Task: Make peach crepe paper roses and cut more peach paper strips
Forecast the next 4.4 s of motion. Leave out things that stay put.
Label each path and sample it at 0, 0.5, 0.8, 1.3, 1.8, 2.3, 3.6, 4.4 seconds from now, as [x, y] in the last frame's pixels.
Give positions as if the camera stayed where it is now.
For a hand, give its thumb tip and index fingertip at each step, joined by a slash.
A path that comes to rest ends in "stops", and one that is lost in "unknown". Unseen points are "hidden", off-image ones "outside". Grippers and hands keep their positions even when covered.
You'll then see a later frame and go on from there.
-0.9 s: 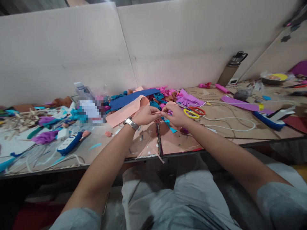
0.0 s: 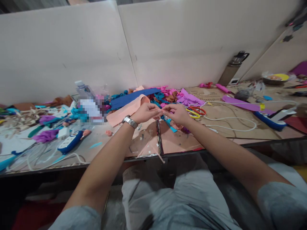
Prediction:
left hand: [165, 111]/[161, 115] [164, 112]/[162, 112] [163, 110]/[160, 113] [158, 112]/[155, 114] [163, 114]/[159, 117] [165, 115]/[161, 118] [161, 114]/[160, 117] [165, 113]/[162, 115]

